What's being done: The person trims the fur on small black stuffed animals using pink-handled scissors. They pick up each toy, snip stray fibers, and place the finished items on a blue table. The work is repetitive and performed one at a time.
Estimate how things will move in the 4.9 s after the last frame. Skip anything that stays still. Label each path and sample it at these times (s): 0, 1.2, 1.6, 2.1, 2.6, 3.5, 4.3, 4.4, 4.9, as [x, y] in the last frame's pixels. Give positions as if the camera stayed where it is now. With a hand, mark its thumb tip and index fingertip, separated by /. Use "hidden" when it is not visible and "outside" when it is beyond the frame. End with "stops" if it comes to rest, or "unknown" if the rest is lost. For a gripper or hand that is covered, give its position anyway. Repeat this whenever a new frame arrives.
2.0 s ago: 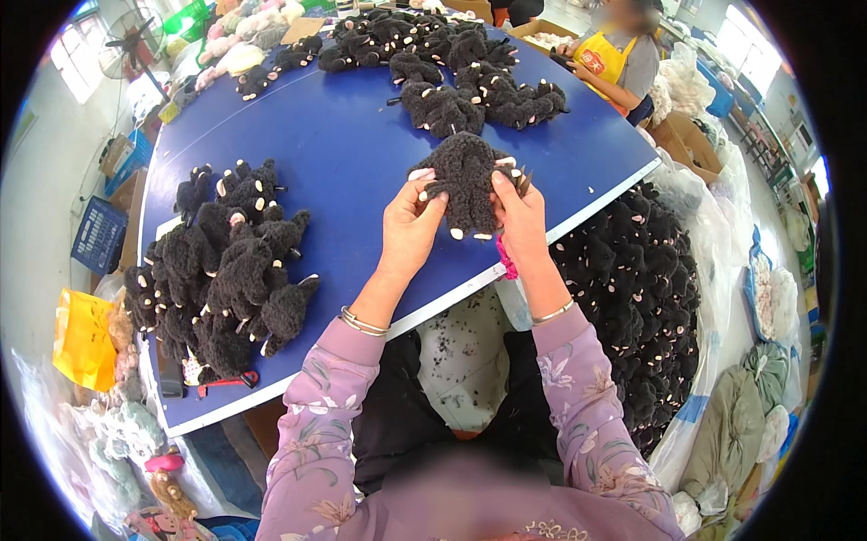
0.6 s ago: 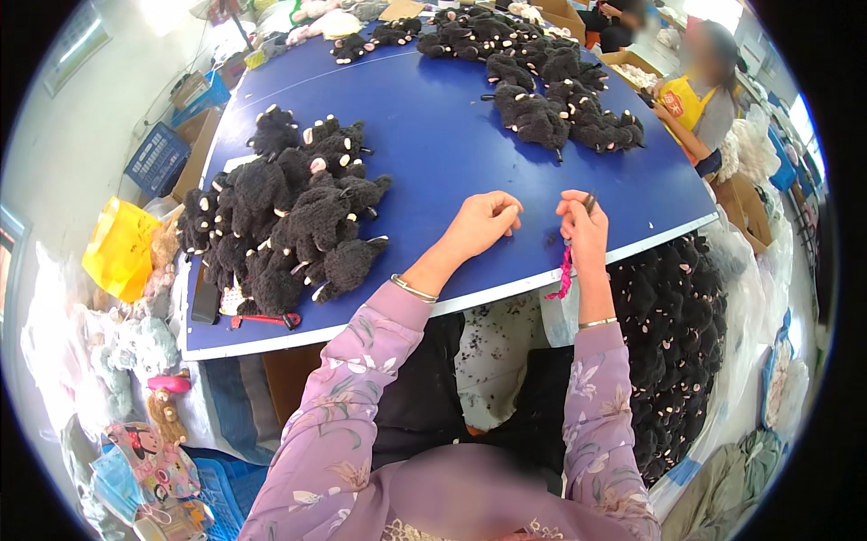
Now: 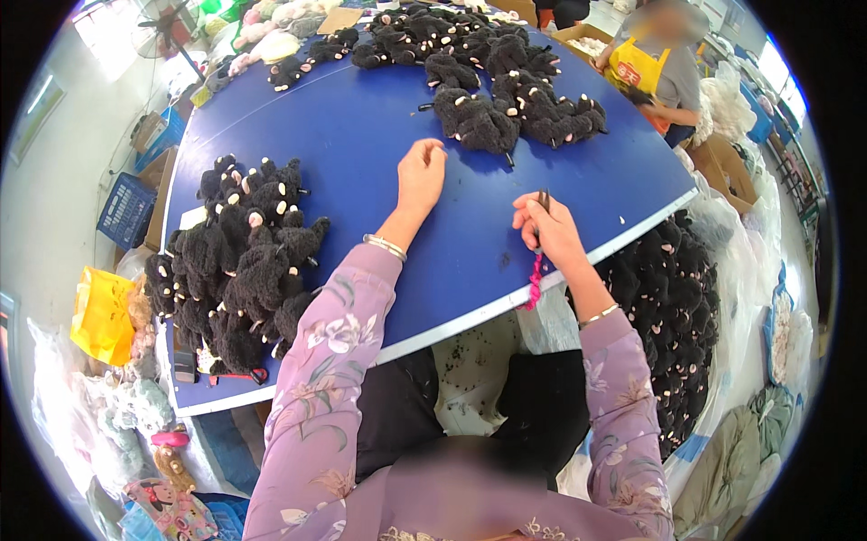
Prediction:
thread snips with pink cord: [543, 206] [446, 155] [370, 97] [401, 101] [400, 100] hidden hidden hidden hidden
black plush lamb: [287, 70] [287, 70] [287, 70] [287, 70] [328, 62] [414, 99] [405, 97] stops
black plush lamb: [329, 47] [329, 47] [329, 47] [329, 47] [350, 41] [417, 44] hidden hidden hidden
black plush lamb: hidden [374, 54] [374, 54] [374, 54] [374, 54] [460, 78] [424, 69] [424, 69] hidden
black plush lamb: hidden hidden hidden hidden hidden [389, 2] [405, 28] [382, 35] [434, 65]
black plush lamb: hidden hidden hidden [401, 23] [401, 23] [401, 23] [401, 23] [401, 23] [443, 46]
left hand: [437, 150]/[437, 147] [473, 70]/[478, 79] [324, 77]/[329, 82] [269, 83]/[258, 96] [338, 46]/[334, 46] [444, 75]/[433, 68] [327, 108]/[315, 98] stops
right hand: [531, 201]/[518, 207] [434, 166]/[411, 136] [366, 97]/[366, 106] [406, 102]/[402, 86] [405, 103]/[396, 86] [426, 132]/[418, 124] [404, 20]/[400, 23] [385, 40]/[382, 44] [449, 75]/[448, 78]

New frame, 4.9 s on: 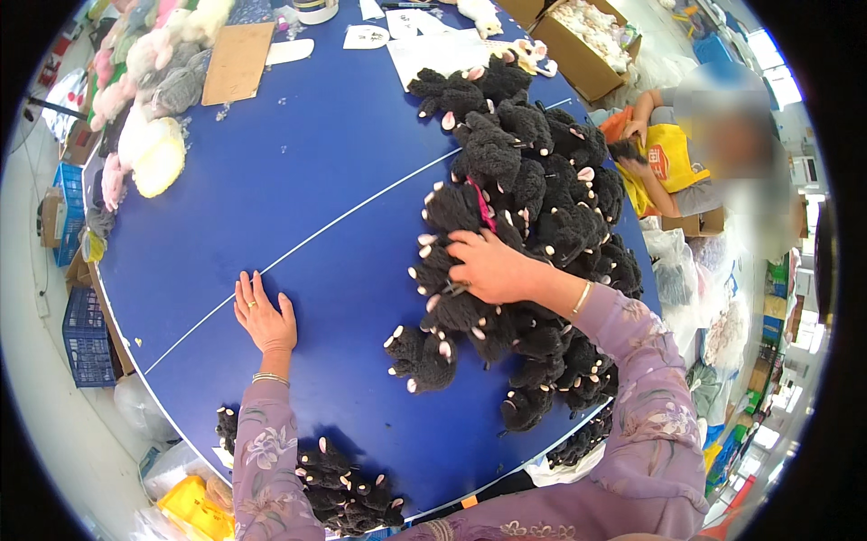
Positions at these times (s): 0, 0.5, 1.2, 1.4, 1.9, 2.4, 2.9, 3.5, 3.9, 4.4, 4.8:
thread snips with pink cord: hidden hidden hidden [475, 465] [535, 404] [616, 377] [628, 404] hidden hidden hidden hidden
black plush lamb: [423, 358] [423, 358] [423, 358] [423, 358] [446, 374] [491, 398] [490, 418] stops
black plush lamb: [564, 371] [564, 371] [564, 371] [564, 371] [564, 371] [579, 384] [580, 406] stops
black plush lamb: [444, 268] [451, 297] [451, 297] [451, 297] hidden hidden hidden hidden hidden hidden hidden
black plush lamb: [454, 207] [467, 238] [467, 238] [467, 238] hidden hidden hidden hidden hidden hidden hidden
black plush lamb: [444, 93] [440, 100] [488, 107] [488, 107] [488, 107] hidden hidden hidden hidden hidden hidden
left hand: [279, 294]/[255, 272] [274, 295]/[252, 270] [269, 286]/[249, 264] [266, 282]/[245, 261] [413, 344]/[407, 317] [471, 378]/[459, 347] [449, 358]/[448, 334] [445, 433]/[431, 414] [452, 464]/[449, 453] [437, 492]/[441, 486] [440, 478]/[442, 474]
right hand: [465, 284]/[460, 278] [455, 107]/[449, 98] [479, 401]/[471, 391] [470, 464]/[460, 456] [532, 409]/[525, 407] [613, 375]/[621, 361] [634, 402]/[640, 385] [468, 445]/[466, 439] [448, 462]/[450, 458] [448, 458]/[447, 457] [452, 424]/[449, 420]

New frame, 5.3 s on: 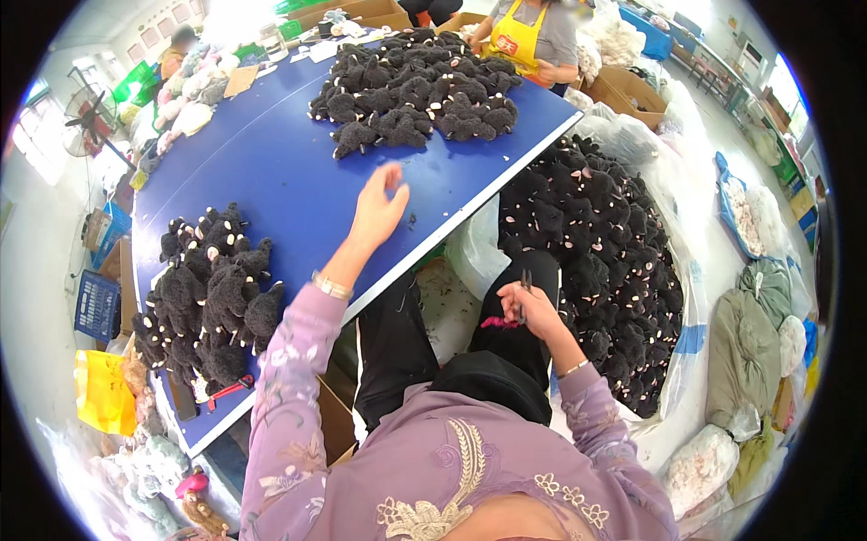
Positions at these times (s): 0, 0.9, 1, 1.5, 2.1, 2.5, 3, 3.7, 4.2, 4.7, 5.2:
thread snips with pink cord: [524, 291] [459, 212] [430, 199] [427, 201] [424, 214] [423, 219] [435, 184] [439, 179] [431, 201] [426, 224] [437, 211]
black plush lamb: [355, 138] [351, 177] [342, 177] [388, 224] [390, 234] [391, 245] [411, 237] [387, 218] [375, 201] [370, 190] [378, 197]
left hand: [400, 187]/[393, 169] [339, 201]/[338, 194] [334, 206]/[337, 193] [352, 216]/[376, 200] [377, 220]/[386, 206] [369, 210]/[382, 218] [396, 238]/[406, 224] [358, 201]/[373, 201] [343, 197]/[354, 201] [376, 204]/[378, 191] [387, 214]/[389, 202]
right hand: [512, 286]/[498, 296] [439, 213]/[436, 213] [409, 202]/[412, 196] [405, 216]/[403, 211] [399, 233]/[400, 223] [399, 240]/[402, 226] [416, 198]/[413, 204] [411, 190]/[412, 191] [411, 204]/[409, 210] [397, 236]/[403, 210] [414, 213]/[417, 222]

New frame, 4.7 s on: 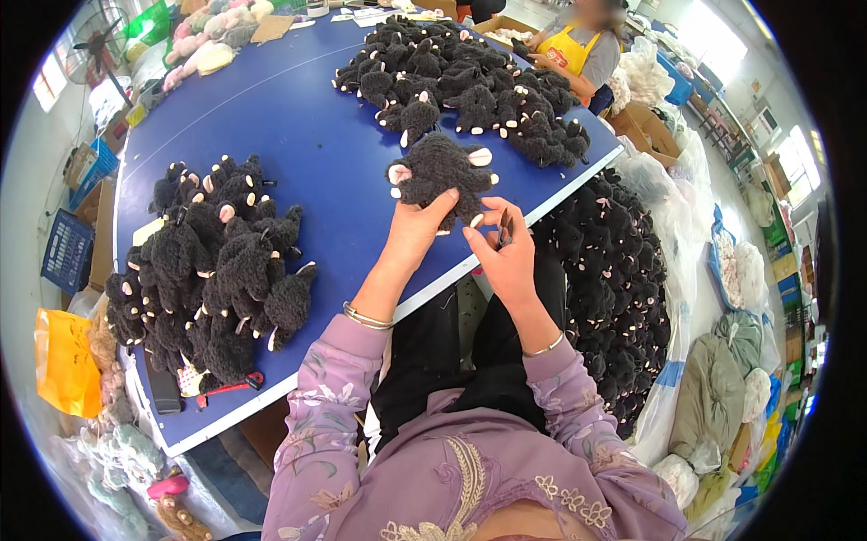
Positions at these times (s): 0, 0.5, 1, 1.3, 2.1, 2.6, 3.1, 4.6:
thread snips with pink cord: [504, 227] [516, 216] [531, 203] [620, 201] [484, 139] [507, 154] [476, 168] [522, 189]
black plush lamb: [442, 176] [452, 186] [464, 195] [629, 145] hidden hidden hidden hidden
black plush lamb: [413, 118] [413, 118] [413, 118] [413, 118] [436, 143] [472, 182] [451, 215] [470, 208]
left hand: [454, 193]/[453, 179] [461, 207]/[462, 194] [468, 214]/[471, 213] [449, 191]/[457, 201] [434, 188]/[399, 162] [486, 227]/[469, 188] [478, 225]/[479, 215] [440, 183]/[453, 181]
right hand: [469, 233]/[481, 207] [492, 212]/[491, 223] [500, 205]/[499, 195] [625, 176]/[612, 173] [466, 141]/[451, 155] [493, 160]/[477, 180] [472, 161]/[446, 178] [511, 190]/[494, 193]

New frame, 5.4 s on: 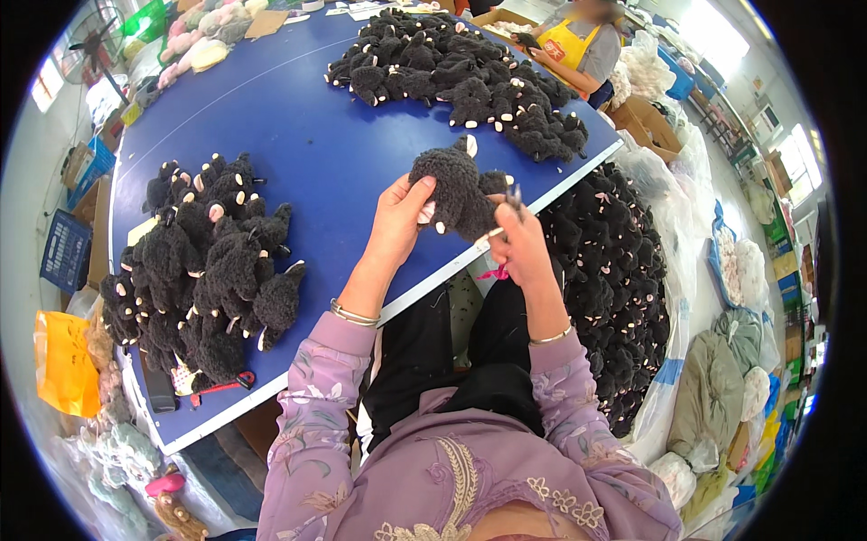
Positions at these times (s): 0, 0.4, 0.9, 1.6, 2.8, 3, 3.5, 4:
thread snips with pink cord: [515, 206] [512, 231] [529, 227] hidden [519, 169] [517, 163] [509, 151] [519, 186]
black plush lamb: [457, 192] [448, 206] [486, 208] hidden hidden hidden hidden hidden
black plush lamb: [534, 138] [534, 138] [534, 138] [525, 137] [475, 207] [474, 201] [475, 213] [422, 178]
left hand: [428, 178]/[443, 178] [402, 175]/[411, 186] [424, 174]/[442, 184] [432, 186]/[446, 194] [455, 199]/[462, 209] [470, 209]/[478, 210] [481, 255]/[488, 250] [429, 174]/[449, 180]
right hand: [493, 208]/[492, 212] [493, 235]/[493, 245] [509, 229]/[516, 244] [521, 155]/[526, 144] [498, 170]/[492, 181] [497, 161]/[489, 173] [486, 154]/[482, 162] [490, 180]/[488, 175]

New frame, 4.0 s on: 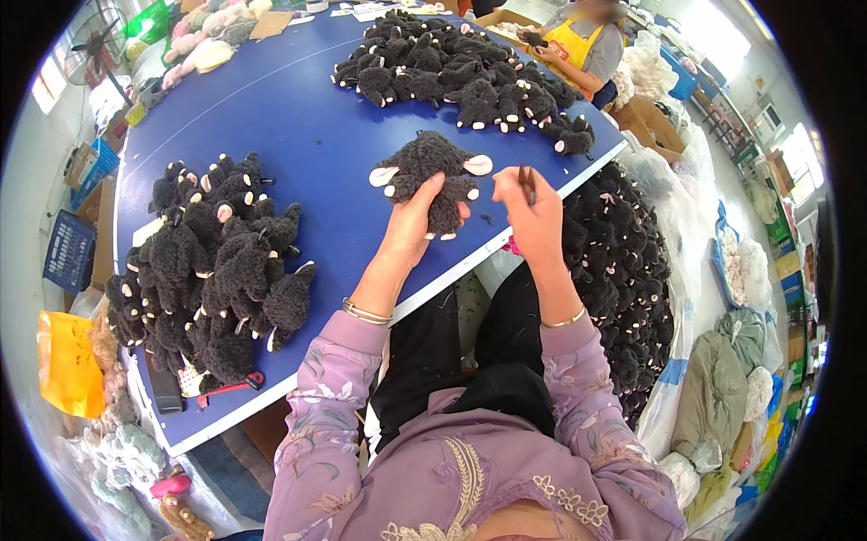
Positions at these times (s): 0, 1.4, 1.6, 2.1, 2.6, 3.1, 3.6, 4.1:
thread snips with pink cord: [527, 187] [580, 178] [527, 132] [536, 148] [546, 170] [558, 197] [566, 187] [576, 225]
black plush lamb: [431, 179] [653, 133] hidden hidden hidden hidden hidden hidden
black plush lamb: [477, 104] [477, 104] [477, 104] [470, 112] [493, 180] [466, 198] stops
left hand: [438, 174]/[458, 181] [462, 190]/[474, 196] [465, 190]/[475, 198] [463, 194]/[473, 200] [464, 189]/[458, 175] [458, 193]/[464, 185] [460, 201]/[467, 192] [455, 196]/[464, 184]
right hand: [499, 181]/[497, 176] [604, 140]/[591, 137] [515, 127]/[511, 126] [471, 136]/[476, 125] [502, 187]/[499, 177] [527, 186]/[525, 188] [532, 184]/[528, 188] [540, 223]/[545, 235]

